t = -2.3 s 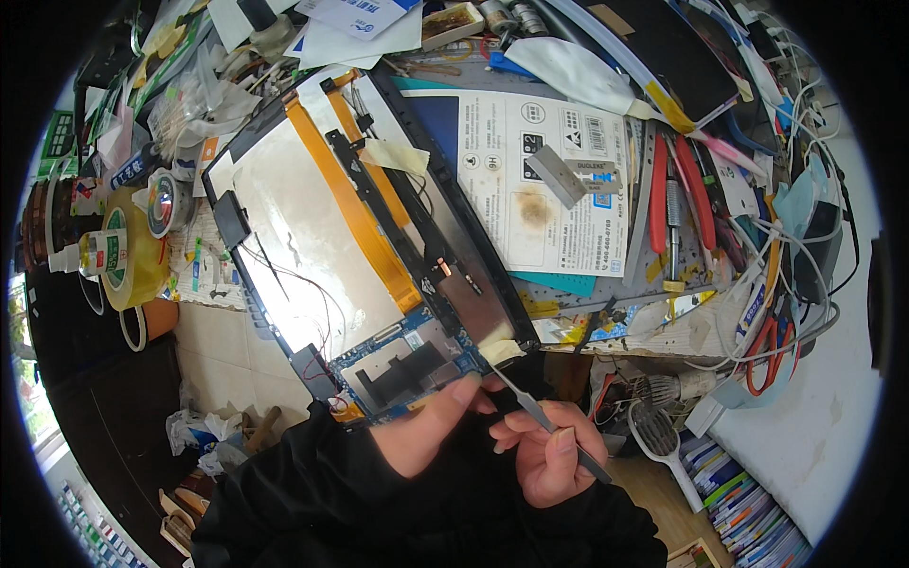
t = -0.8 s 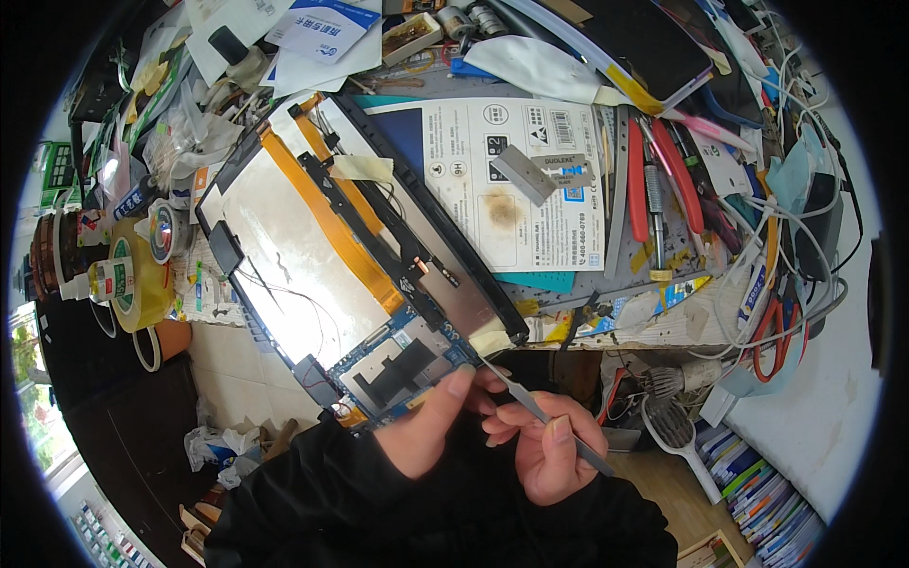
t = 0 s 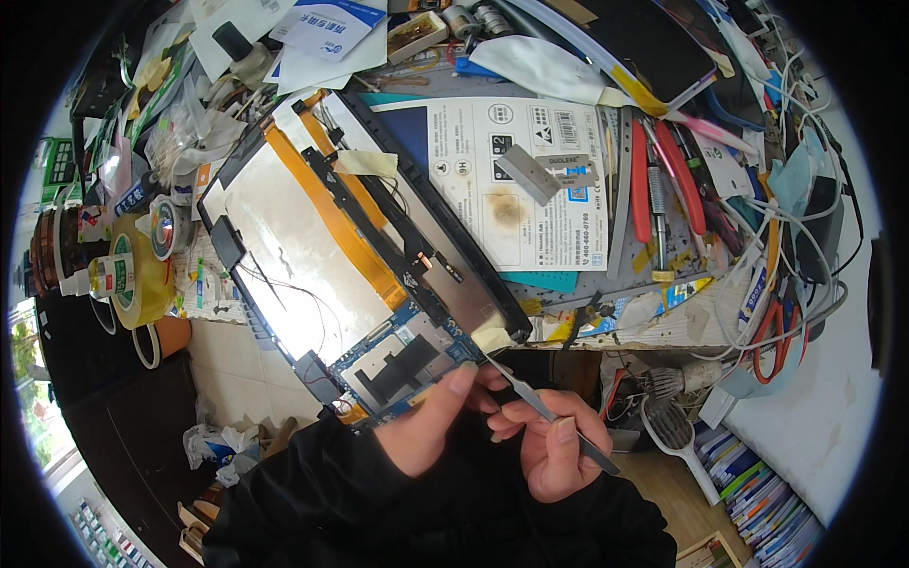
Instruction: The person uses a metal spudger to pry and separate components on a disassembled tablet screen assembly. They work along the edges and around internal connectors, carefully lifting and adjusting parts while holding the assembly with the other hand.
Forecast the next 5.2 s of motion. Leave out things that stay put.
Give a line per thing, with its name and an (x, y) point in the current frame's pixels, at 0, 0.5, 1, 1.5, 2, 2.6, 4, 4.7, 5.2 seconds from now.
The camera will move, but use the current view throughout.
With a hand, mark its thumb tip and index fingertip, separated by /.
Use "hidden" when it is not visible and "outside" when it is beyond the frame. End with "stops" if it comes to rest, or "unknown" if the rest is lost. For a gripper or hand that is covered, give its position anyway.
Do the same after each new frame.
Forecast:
metal spudger: (552, 417) (548, 421) (549, 420) (548, 424) (546, 424) (545, 424) (633, 418) (580, 411) (599, 407)
left hand: (458, 367)/(481, 356) (452, 368)/(479, 357) (453, 366)/(479, 356) (455, 369)/(482, 366) (466, 374)/(484, 357) (472, 372)/(484, 358) (464, 373)/(485, 357) (472, 354)/(503, 341) (468, 353)/(504, 356)
right hand: (567, 421)/(536, 391) (557, 424)/(531, 391) (562, 424)/(533, 391) (557, 427)/(534, 394) (549, 427)/(534, 397) (555, 430)/(533, 396) (655, 396)/(601, 401) (530, 371)/(526, 334) (555, 366)/(555, 324)

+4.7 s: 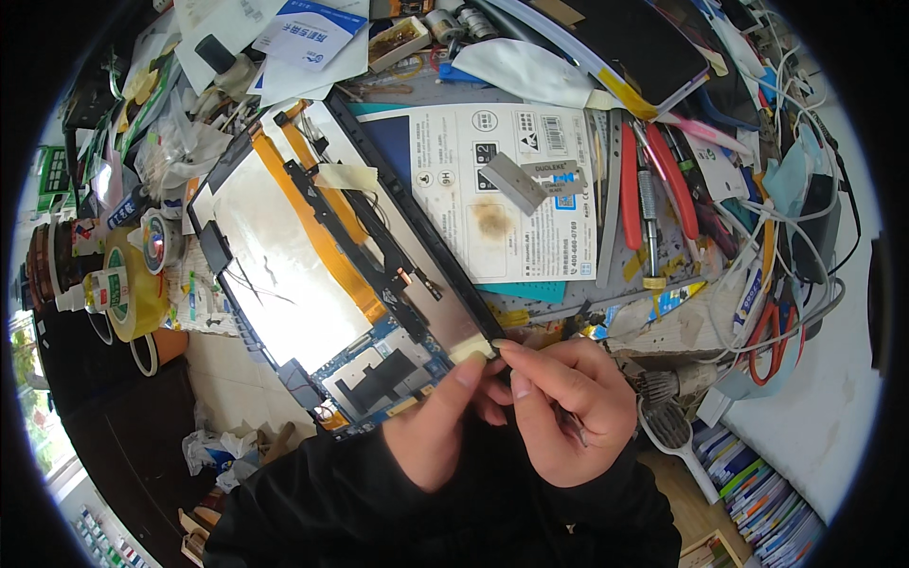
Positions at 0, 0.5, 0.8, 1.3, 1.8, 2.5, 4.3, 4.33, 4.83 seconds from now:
metal spudger: (570, 420) (589, 416) (590, 426) (588, 446) (536, 477) (558, 407) (539, 419) (539, 419) (568, 437)
black plastic strip with orange flex cable and tape: (344, 230) (345, 232) (343, 232) (343, 230) (342, 230) (333, 247) (353, 243) stops
left hand: (461, 364)/(492, 349) (457, 363)/(494, 365) (456, 364)/(493, 365) (451, 364)/(491, 365) (451, 358)/(494, 360) (440, 403)/(449, 367) (448, 417)/(460, 387) (448, 417)/(460, 387) (440, 406)/(466, 388)
right hand: (519, 381)/(513, 345) (544, 376)/(543, 334) (539, 386)/(523, 348) (534, 384)/(532, 355) (533, 388)/(521, 356) (472, 418)/(467, 367) (472, 403)/(461, 369) (472, 403)/(461, 369) (494, 404)/(485, 384)

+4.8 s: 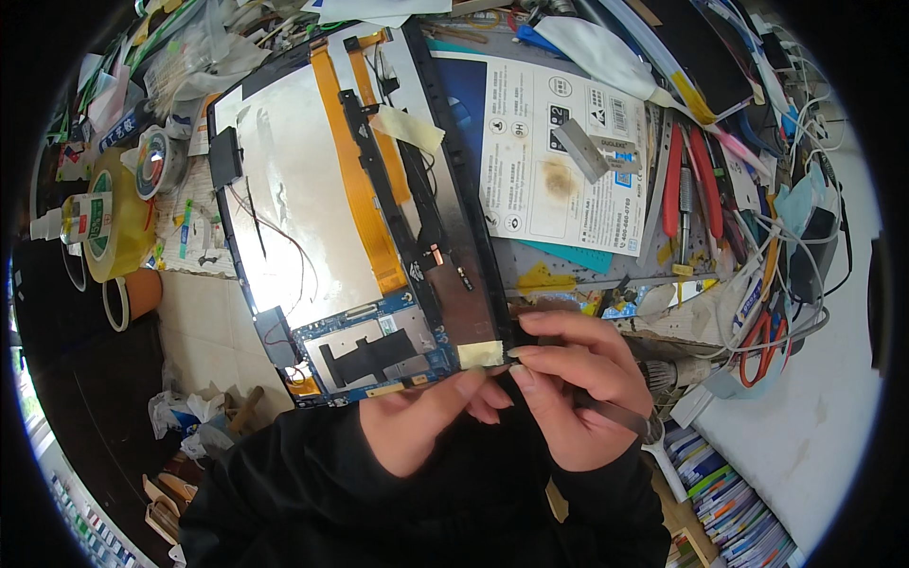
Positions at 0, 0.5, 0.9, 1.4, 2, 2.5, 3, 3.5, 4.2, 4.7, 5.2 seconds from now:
disassembled tablet screen assembly: (349, 214) (349, 216) (348, 216) (348, 222) (347, 222) (349, 217) (343, 216) (333, 212) (326, 209) (320, 201) (326, 187)
metal spudger: (604, 409) (593, 409) (565, 440) (593, 411) (582, 373) (590, 371) (580, 379) (583, 370) (647, 392) (472, 285) (567, 233)
black plastic strip with orange flex cable and tape: (386, 183) (387, 183) (390, 182) (391, 183) (385, 187) (384, 188) (392, 197) (410, 206) (425, 201) (391, 185) (489, 150)
left hand: (462, 373)/(487, 355) (459, 373)/(484, 354) (455, 377)/(486, 358) (468, 359)/(485, 351) (461, 366)/(479, 358) (466, 368)/(480, 359) (471, 368)/(482, 355) (480, 369)/(485, 353) (481, 382)/(490, 358) (452, 366)/(467, 342) (459, 345)/(489, 333)
right hand: (524, 373)/(526, 348) (516, 361)/(524, 345) (523, 366)/(521, 349) (516, 367)/(524, 349) (506, 380)/(481, 340) (519, 371)/(485, 345) (509, 364)/(484, 343) (516, 358)/(489, 349) (594, 357)/(572, 322) (423, 311)/(462, 265) (544, 234)/(565, 225)

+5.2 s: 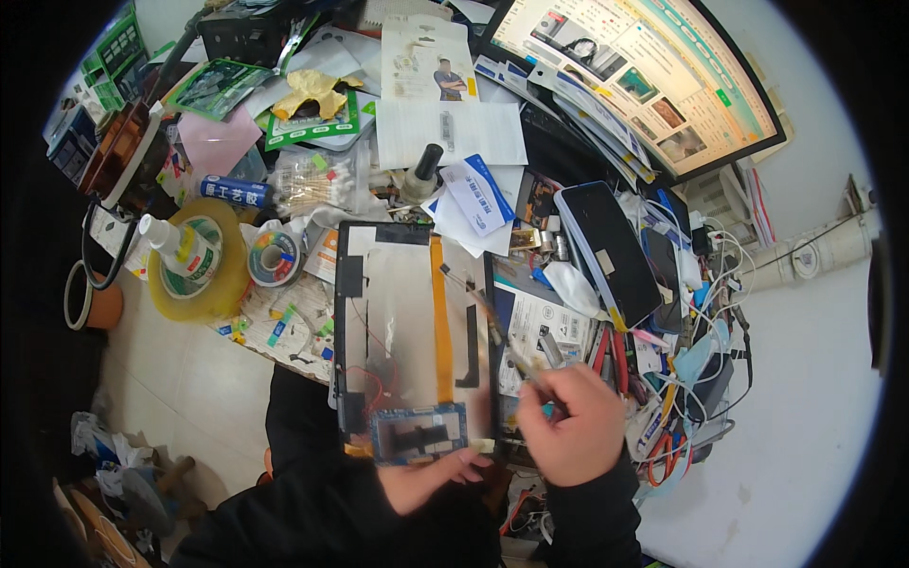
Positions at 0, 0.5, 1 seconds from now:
metal spudger: (543, 393) (615, 404) (560, 362)
black plastic strip with orange flex cable and tape: (511, 348) (576, 403) (517, 387)
left hand: (464, 451)/(478, 447) (462, 455)/(475, 446) (463, 488)/(493, 450)
right hand: (532, 393)/(542, 389) (605, 378)/(608, 361) (557, 343)/(551, 324)

